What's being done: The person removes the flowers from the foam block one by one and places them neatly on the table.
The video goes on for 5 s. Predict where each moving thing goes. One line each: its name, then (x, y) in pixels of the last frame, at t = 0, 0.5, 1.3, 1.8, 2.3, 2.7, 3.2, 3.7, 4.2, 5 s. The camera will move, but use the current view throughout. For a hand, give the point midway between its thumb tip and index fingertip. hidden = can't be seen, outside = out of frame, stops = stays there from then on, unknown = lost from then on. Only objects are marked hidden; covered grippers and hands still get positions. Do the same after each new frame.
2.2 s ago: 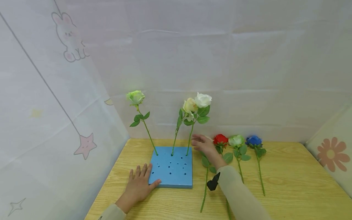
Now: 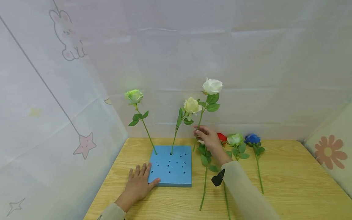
white rose: (203, 109) (214, 110) (231, 119) (244, 123) (254, 129) (255, 134) (263, 142) (272, 150) (274, 154) (271, 157)
right hand: (191, 129) (202, 131) (222, 144) (234, 149) (245, 154) (251, 159) (259, 165) (269, 170) stops

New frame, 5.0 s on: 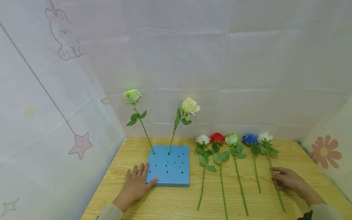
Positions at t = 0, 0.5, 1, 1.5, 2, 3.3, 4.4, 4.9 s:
cream yellow rose: (177, 123) (177, 123) (177, 123) (177, 123) (177, 123) (177, 124) (174, 120) (174, 116)
right hand: (269, 171) (258, 154) (226, 142) (205, 138) (187, 133) (169, 136) (164, 134) (166, 131)

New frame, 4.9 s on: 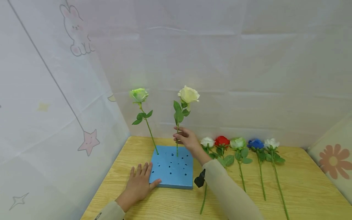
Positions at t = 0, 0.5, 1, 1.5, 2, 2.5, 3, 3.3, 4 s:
cream yellow rose: (179, 117) (189, 120) (200, 124) (221, 127) (238, 131) (249, 135) (261, 138) (269, 140) (279, 148)
right hand: (170, 131) (181, 136) (192, 141) (215, 144) (232, 149) (243, 152) (254, 156) (262, 159) (276, 167)

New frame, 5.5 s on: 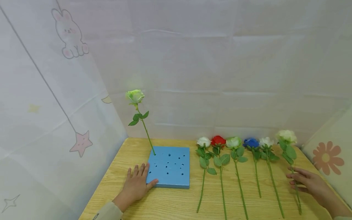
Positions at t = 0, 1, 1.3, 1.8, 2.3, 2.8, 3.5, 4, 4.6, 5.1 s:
cream yellow rose: (290, 156) (285, 162) stops
right hand: (288, 171) (284, 175) (283, 174) (283, 173) (283, 163) (269, 154) (242, 146) (227, 144) (209, 142) (197, 140)

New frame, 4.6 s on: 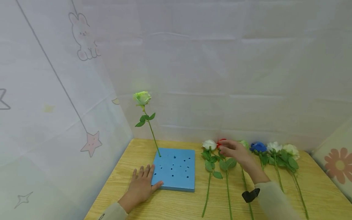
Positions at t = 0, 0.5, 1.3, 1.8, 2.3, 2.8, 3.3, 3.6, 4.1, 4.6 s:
right hand: (215, 145) (203, 143) (184, 140) (173, 137) (162, 136) (153, 136) (149, 135) (147, 136) (146, 141) (145, 134)

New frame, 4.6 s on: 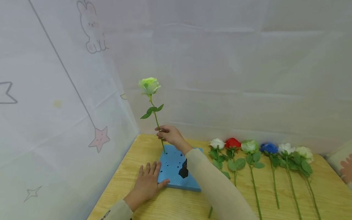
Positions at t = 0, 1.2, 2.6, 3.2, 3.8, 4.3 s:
light green rose: (155, 112) (182, 112) (229, 132) (252, 139) (272, 145) (287, 149)
right hand: (152, 132) (179, 135) (223, 154) (245, 162) (266, 168) (279, 172)

